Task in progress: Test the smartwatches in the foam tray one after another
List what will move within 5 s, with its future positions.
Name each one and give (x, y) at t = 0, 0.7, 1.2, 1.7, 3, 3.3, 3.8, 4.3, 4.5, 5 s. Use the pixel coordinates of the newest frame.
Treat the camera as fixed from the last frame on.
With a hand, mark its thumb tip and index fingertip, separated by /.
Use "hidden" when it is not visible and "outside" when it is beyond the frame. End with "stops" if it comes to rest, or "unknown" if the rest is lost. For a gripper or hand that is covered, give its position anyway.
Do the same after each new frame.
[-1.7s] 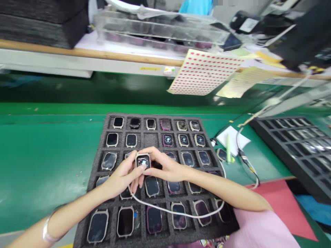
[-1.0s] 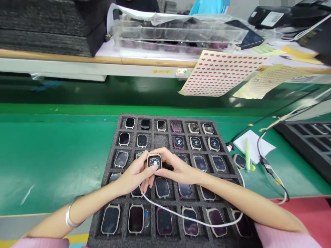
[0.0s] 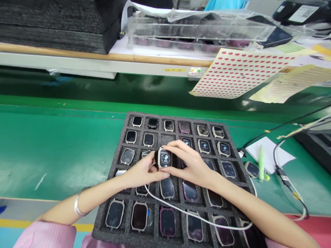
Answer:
silver smartwatch: (165, 158) (159, 158) (160, 162) (161, 164) (161, 166) (161, 164) (160, 157) (161, 160) stops
white charging cable with black dock: (202, 219) (200, 225) (199, 224) (199, 224) (206, 231) (204, 229) (203, 224) (202, 223) (202, 219) (202, 218)
left hand: (168, 175)/(167, 156) (164, 162)/(162, 159) (163, 166)/(159, 163) (164, 169)/(159, 164) (166, 172)/(160, 166) (165, 169)/(158, 165) (162, 157)/(163, 169) (164, 164)/(162, 164) (165, 167)/(163, 163) (163, 166)/(163, 162)
right hand: (164, 167)/(160, 149) (161, 168)/(155, 150) (162, 172)/(156, 155) (162, 174)/(157, 157) (163, 179)/(155, 159) (163, 176)/(156, 158) (160, 163)/(157, 152) (161, 172)/(157, 153) (162, 171)/(158, 152) (161, 168)/(157, 153)

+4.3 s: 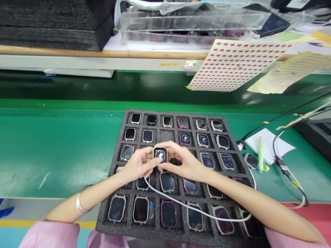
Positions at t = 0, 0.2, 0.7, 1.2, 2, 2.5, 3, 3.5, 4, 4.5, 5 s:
silver smartwatch: (160, 154) (161, 155) (161, 155) (160, 160) (161, 154) (159, 154) (157, 149) (162, 152) (261, 160) (258, 159) (254, 158)
white charging cable with black dock: (202, 213) (202, 209) (202, 209) (203, 206) (200, 208) (200, 213) (199, 210) (206, 217) (202, 215) (207, 215) (176, 207)
left hand: (163, 158)/(161, 158) (165, 161)/(163, 158) (163, 161)/(162, 157) (161, 165)/(161, 159) (161, 160)/(154, 158) (159, 157)/(162, 154) (157, 148)/(159, 155) (165, 161)/(158, 154) (167, 166)/(163, 158) (167, 160)/(162, 157) (160, 164)/(156, 156)
right hand: (160, 166)/(156, 148) (162, 165)/(157, 147) (161, 162)/(156, 148) (165, 168)/(157, 150) (161, 166)/(158, 151) (163, 151)/(152, 144) (162, 151)/(156, 141) (162, 162)/(157, 145) (255, 161)/(259, 155) (176, 138)/(168, 132) (150, 139)/(146, 137)

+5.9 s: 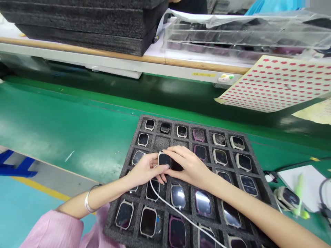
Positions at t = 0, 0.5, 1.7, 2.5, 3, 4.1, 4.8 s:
white charging cable with black dock: (181, 214) (183, 217) (186, 220) (191, 219) (195, 223) (200, 224) (199, 224)
right hand: (165, 169)/(161, 153) (164, 170)/(162, 156) (166, 162)/(160, 154) (163, 170)/(159, 150) (165, 167)/(161, 151) (168, 164)/(163, 150) (166, 169)/(162, 151)

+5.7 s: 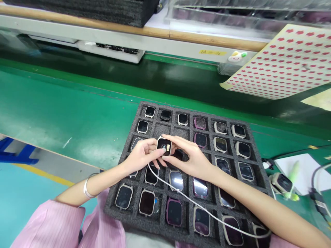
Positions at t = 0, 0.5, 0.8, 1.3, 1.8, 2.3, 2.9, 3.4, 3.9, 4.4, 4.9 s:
silver smartwatch: (164, 147) (165, 151) (165, 151) (164, 145) (166, 143) (167, 145) (178, 146) (171, 149) (170, 149) (167, 149) (166, 150)
white charging cable with black dock: (202, 207) (201, 210) (202, 213) (201, 212) (204, 209) (204, 213) (206, 215) (203, 214) (201, 213) stops
left hand: (167, 150)/(164, 151) (166, 156)/(165, 151) (167, 157)/(165, 152) (167, 151)/(163, 149) (164, 146)/(167, 149) (168, 156)/(167, 148) (169, 157)/(168, 154) (166, 156)/(167, 154) (166, 158)/(166, 155) (166, 158)/(164, 153) (167, 155)/(165, 152)
right hand: (165, 156)/(161, 136) (171, 148)/(161, 141) (171, 149)/(161, 141) (167, 153)/(161, 135) (170, 145)/(163, 136) (169, 155)/(163, 136) (178, 154)/(174, 140) (173, 158)/(165, 141) (172, 157)/(163, 142) (168, 157)/(162, 139) (167, 159)/(161, 140)

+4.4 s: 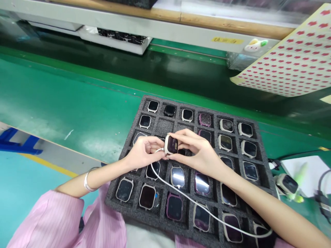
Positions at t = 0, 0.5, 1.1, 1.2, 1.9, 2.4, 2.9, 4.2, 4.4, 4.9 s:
silver smartwatch: (171, 145) (169, 146) (169, 146) (168, 144) (168, 142) (166, 143) (167, 145) (169, 151) (169, 142) (168, 144)
white charging cable with black dock: (204, 209) (204, 209) (204, 209) (203, 207) (204, 211) (202, 212) (202, 212) (204, 215) (205, 214) (205, 221)
left hand: (170, 154)/(168, 149) (171, 151)/(168, 148) (170, 151)/(167, 146) (170, 149)/(165, 145) (170, 145)/(165, 146) (169, 145)/(167, 144) (169, 149)/(167, 145) (171, 155)/(165, 149) (171, 145)/(166, 148) (170, 142)/(167, 149)
right hand: (171, 153)/(166, 134) (171, 155)/(165, 135) (174, 150)/(165, 135) (172, 152)/(163, 133) (169, 149)/(162, 131) (168, 149)/(160, 133) (170, 153)/(161, 133) (174, 143)/(162, 138) (169, 145)/(162, 133) (167, 148)/(161, 136)

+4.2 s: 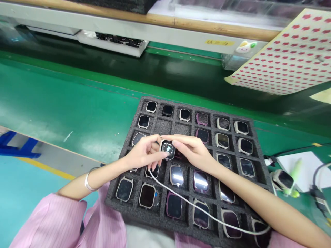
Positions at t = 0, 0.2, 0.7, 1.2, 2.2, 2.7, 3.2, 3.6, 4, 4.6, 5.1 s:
silver smartwatch: (168, 149) (167, 141) (167, 143) (170, 147) (169, 149) (171, 147) (172, 146) (170, 150) (172, 145) (173, 146) (178, 141)
white charging cable with black dock: (202, 210) (203, 209) (203, 216) (213, 223) (209, 221) (209, 215) (208, 213) (207, 215) (208, 212) (207, 211) (207, 205)
left hand: (169, 153)/(164, 148) (169, 143)/(165, 147) (168, 140)/(166, 148) (171, 153)/(166, 150) (169, 152)/(165, 149) (170, 150)/(168, 149) (172, 160)/(169, 147) (170, 163)/(173, 151) (171, 158)/(170, 146) (172, 155)/(169, 149) (170, 150)/(166, 149)
right hand: (172, 142)/(160, 137) (167, 144)/(160, 133) (165, 147)/(159, 135) (169, 157)/(162, 138) (169, 162)/(162, 137) (171, 160)/(165, 135) (177, 151)/(166, 133) (176, 149)/(166, 137) (171, 158)/(167, 132) (170, 159)/(167, 134) (175, 146)/(172, 134)

